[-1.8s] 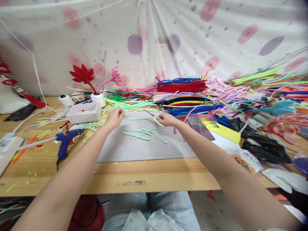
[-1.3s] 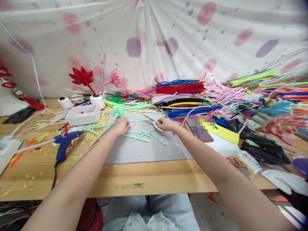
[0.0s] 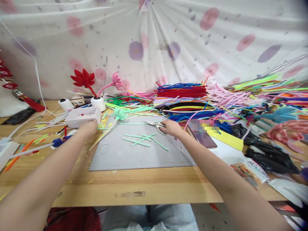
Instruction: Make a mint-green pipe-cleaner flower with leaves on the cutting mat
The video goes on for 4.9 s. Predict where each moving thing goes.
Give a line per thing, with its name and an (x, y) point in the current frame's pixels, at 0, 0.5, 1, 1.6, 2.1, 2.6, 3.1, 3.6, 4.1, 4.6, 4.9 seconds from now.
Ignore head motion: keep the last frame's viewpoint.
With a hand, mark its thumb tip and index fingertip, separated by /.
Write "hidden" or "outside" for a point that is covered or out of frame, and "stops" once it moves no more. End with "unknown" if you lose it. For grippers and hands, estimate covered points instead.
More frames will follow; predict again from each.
shallow white box: (84, 117) (85, 116) (91, 116) (87, 118) (87, 118) (77, 117) stops
bunch of long mint-green pipe cleaners: hidden hidden (76, 117) (140, 118) (135, 115) (150, 108) (148, 115) (144, 115) (145, 123) (136, 120) (137, 108)
left hand: (95, 129)/(96, 127) (99, 121)/(103, 119) (99, 111)/(96, 111) (137, 119)/(137, 117) (121, 115)/(122, 114) (94, 122)/(90, 116) (106, 114)/(103, 114) (129, 115)/(128, 112) (145, 120)/(145, 121) (116, 118)/(116, 116) (124, 120)/(123, 118)
right hand: (161, 128)/(161, 126) (159, 127)/(160, 125) (160, 128)/(160, 125) (147, 122)/(144, 111) (144, 119)/(144, 120) (156, 116)/(156, 120) (158, 120)/(159, 122) (157, 122)/(157, 122) (150, 124)/(151, 124) (155, 122)/(155, 122) (139, 120)/(136, 124)

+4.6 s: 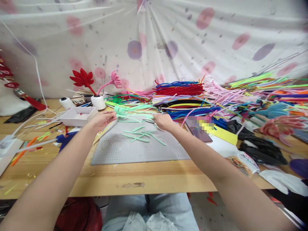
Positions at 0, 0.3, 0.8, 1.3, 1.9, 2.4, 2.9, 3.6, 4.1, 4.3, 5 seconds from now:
bunch of long mint-green pipe cleaners: (135, 117) (136, 106) (140, 109) hidden hidden hidden hidden hidden hidden hidden hidden
left hand: (116, 115)/(116, 113) (124, 117)/(122, 115) (91, 139)/(96, 138) (132, 134)/(133, 130) (140, 133)/(142, 125) (117, 131)/(114, 133) (116, 134)/(111, 135) (141, 129)/(138, 128) (136, 129)/(135, 130) (135, 128)/(135, 128) (133, 124)/(132, 124)
right hand: (153, 119)/(154, 120) (138, 116)/(135, 121) (148, 119)/(148, 122) (142, 132)/(144, 129) (149, 127)/(149, 124) (150, 124)/(151, 123) (147, 123)/(147, 121) (149, 119)/(149, 116) (148, 119)/(148, 120) (149, 121)/(150, 122) (150, 127)/(150, 127)

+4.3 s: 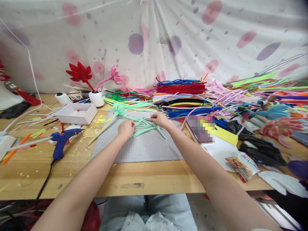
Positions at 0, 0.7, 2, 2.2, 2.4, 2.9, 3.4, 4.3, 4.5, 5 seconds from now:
white-handled scissors: (164, 122) (164, 122) (164, 122) (164, 122) (164, 122) (164, 122) (164, 122) (161, 111) (164, 116) (164, 116)
left hand: (134, 126)/(134, 126) (133, 122)/(131, 122) (134, 118)/(135, 120) (137, 117)/(140, 117) (139, 114)/(144, 113) (123, 114)/(120, 118) (108, 147)/(115, 140) (142, 122)/(143, 120) (138, 121)/(137, 119) (137, 124)/(139, 120)
right hand: (149, 119)/(150, 120) (150, 126)/(150, 125) (152, 117)/(151, 117) (147, 110)/(146, 111) (138, 117)/(138, 118) (146, 110)/(149, 113) (152, 121)/(154, 122) (158, 114)/(158, 114) (151, 118)/(151, 118) (144, 125)/(146, 126)

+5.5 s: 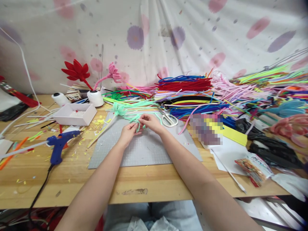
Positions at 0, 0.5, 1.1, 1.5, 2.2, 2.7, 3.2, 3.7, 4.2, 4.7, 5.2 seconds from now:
short mint-green pipe cleaner piece: (139, 126) (140, 125) (140, 124) (140, 125) (142, 125) (144, 135) stops
short mint-green pipe cleaner piece: hidden hidden hidden hidden hidden (148, 126) (148, 126) (141, 127) (142, 123) (144, 122) (144, 121)
left hand: (140, 124)/(142, 124) (144, 129)/(144, 127) (144, 129)/(143, 122) (144, 129)/(143, 124) (142, 127)/(139, 123) (141, 127)/(141, 120) (136, 125)/(138, 124) (136, 122)/(136, 123) (142, 126)/(145, 126) stops
right hand: (138, 120)/(140, 121) (137, 122)/(142, 123) (140, 119)/(140, 124) (139, 119)/(139, 122) (142, 118)/(144, 121) (156, 117)/(156, 118) (144, 124)/(143, 124) (142, 122)/(145, 123) (140, 114)/(142, 116) (144, 116)/(141, 116) (143, 114)/(142, 117)

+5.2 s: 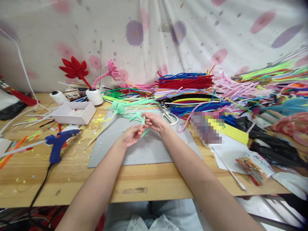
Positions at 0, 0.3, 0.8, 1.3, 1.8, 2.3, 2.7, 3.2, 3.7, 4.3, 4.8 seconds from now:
short mint-green pipe cleaner piece: (143, 120) (143, 120) (143, 120) (143, 127) (146, 137) stops
short mint-green pipe cleaner piece: hidden hidden hidden hidden (140, 126) (138, 122) (138, 116) (140, 122) (142, 121) (145, 123) (146, 120)
left hand: (143, 127)/(147, 126) (143, 127)/(146, 126) (142, 127)/(146, 125) (139, 125)/(139, 130) (135, 128)/(136, 128) (132, 121)/(136, 120) (131, 119)/(132, 117) (140, 123)/(141, 122) (144, 128)/(145, 128) (146, 130)/(148, 128) (148, 125)/(147, 128)
right hand: (143, 113)/(141, 116) (141, 113)/(141, 114) (141, 112)/(144, 114) (146, 125)/(147, 125) (147, 125)/(145, 122) (142, 122)/(141, 120) (143, 114)/(144, 118) (140, 120)/(142, 120) (143, 116)/(141, 117) (144, 115)/(143, 117) (145, 109)/(147, 112)

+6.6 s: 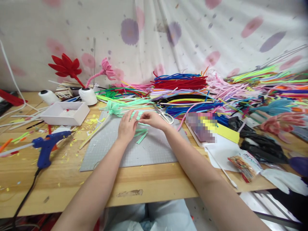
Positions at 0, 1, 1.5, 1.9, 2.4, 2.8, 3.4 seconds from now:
short mint-green pipe cleaner piece: (137, 116) (143, 125) (143, 124) (141, 124) (143, 122) stops
left hand: (136, 121)/(137, 113) (142, 126)/(145, 126) (142, 127)/(144, 128) (143, 125)/(140, 132) (144, 126)/(144, 130) (142, 127)/(144, 129) (141, 129)/(143, 131)
right hand: (140, 120)/(142, 120) (141, 118)/(143, 119) (142, 116)/(144, 117) (142, 117)/(144, 118) (145, 114)/(145, 115) (142, 115)/(141, 117) (142, 115)/(142, 118)

